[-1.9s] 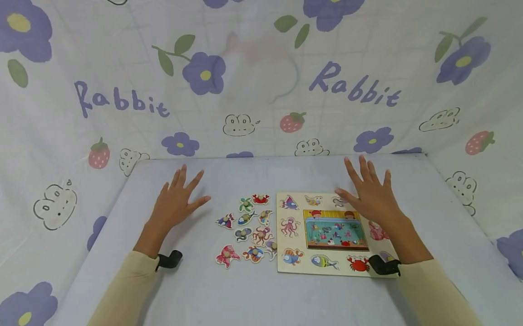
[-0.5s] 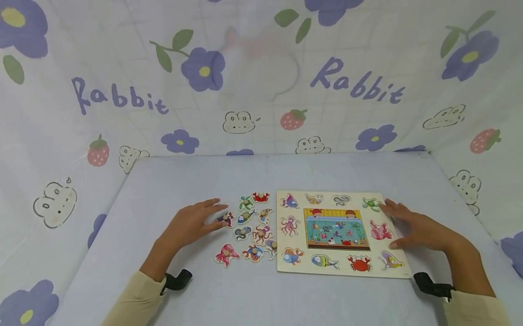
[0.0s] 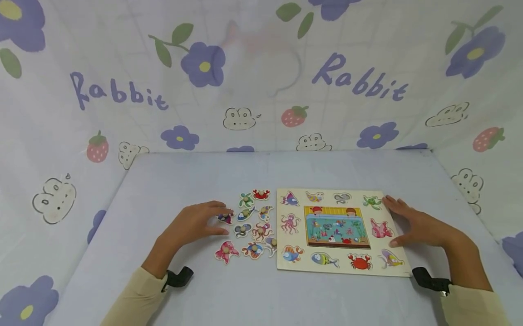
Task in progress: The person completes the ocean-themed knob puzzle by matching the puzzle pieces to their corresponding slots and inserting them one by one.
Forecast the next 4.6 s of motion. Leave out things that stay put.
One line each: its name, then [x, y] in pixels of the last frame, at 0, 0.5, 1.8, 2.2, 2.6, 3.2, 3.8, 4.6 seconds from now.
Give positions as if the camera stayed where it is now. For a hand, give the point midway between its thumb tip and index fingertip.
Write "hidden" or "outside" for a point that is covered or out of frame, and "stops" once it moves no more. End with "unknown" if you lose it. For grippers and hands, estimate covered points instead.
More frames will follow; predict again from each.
purple triangular fish puzzle piece: [226, 217] [225, 216] [217, 211] [217, 212] [219, 209] [235, 199] [261, 200] [273, 202]
left hand: [237, 219] [236, 213] [226, 208] [226, 207] [229, 206] [248, 198] [266, 199] [276, 198]

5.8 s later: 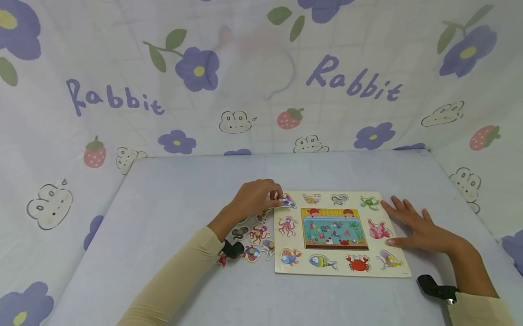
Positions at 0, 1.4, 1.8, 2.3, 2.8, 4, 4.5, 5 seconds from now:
left hand: [285, 198] [291, 199] [291, 199] [291, 200] [277, 194] [243, 213] [246, 223] [248, 227]

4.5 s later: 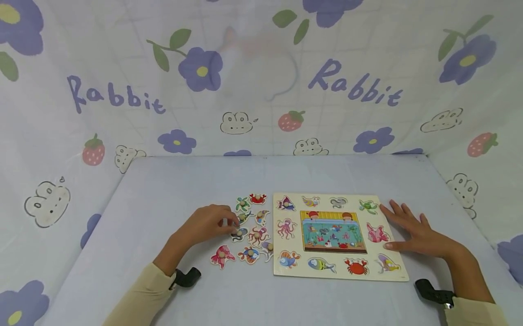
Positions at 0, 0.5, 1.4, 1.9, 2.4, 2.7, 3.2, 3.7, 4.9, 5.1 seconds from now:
dark gray eel puzzle piece: [239, 234] [240, 233] [237, 231] [237, 229] [255, 217] [267, 215] [288, 204] [303, 197] [339, 203] [339, 203]
left hand: [246, 225] [247, 228] [242, 227] [243, 225] [259, 214] [272, 211] [291, 202] [305, 194] [337, 199] [338, 199]

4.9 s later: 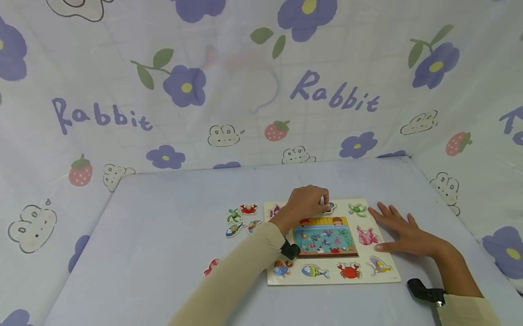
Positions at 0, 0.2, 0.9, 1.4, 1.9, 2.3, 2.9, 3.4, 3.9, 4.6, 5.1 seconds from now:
left hand: [327, 204] [327, 204] [330, 205] [327, 204] [327, 204] [314, 200] [278, 198] [259, 201] [255, 204] [256, 204] [262, 204]

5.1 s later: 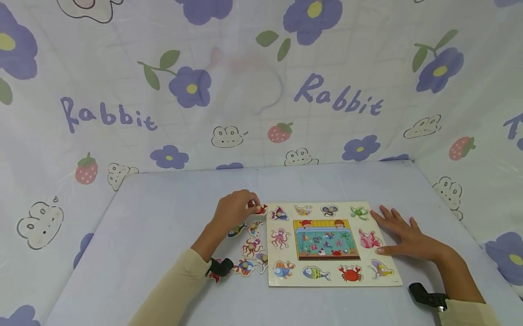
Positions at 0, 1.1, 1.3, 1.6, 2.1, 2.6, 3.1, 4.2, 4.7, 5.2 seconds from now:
red crab puzzle piece: [259, 209] [309, 241] [319, 244] [330, 251] [345, 263] [351, 270] stops
left hand: [264, 205] [308, 233] [316, 238] [327, 244] [340, 255] [347, 259] [348, 263] [344, 256] [296, 239] [244, 217]

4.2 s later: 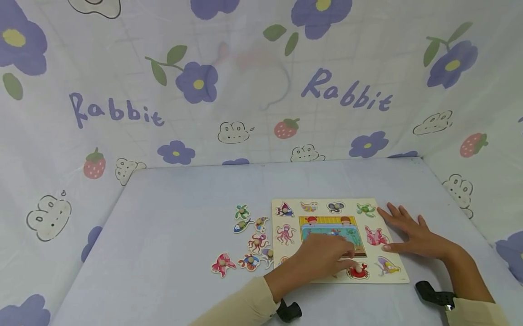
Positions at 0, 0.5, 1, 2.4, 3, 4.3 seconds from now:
green turtle puzzle piece: [242, 212] [242, 212] [242, 212] [242, 212] [236, 215] [231, 215]
left hand: [350, 254] [302, 236] [250, 213] [250, 207] [242, 208] [237, 209]

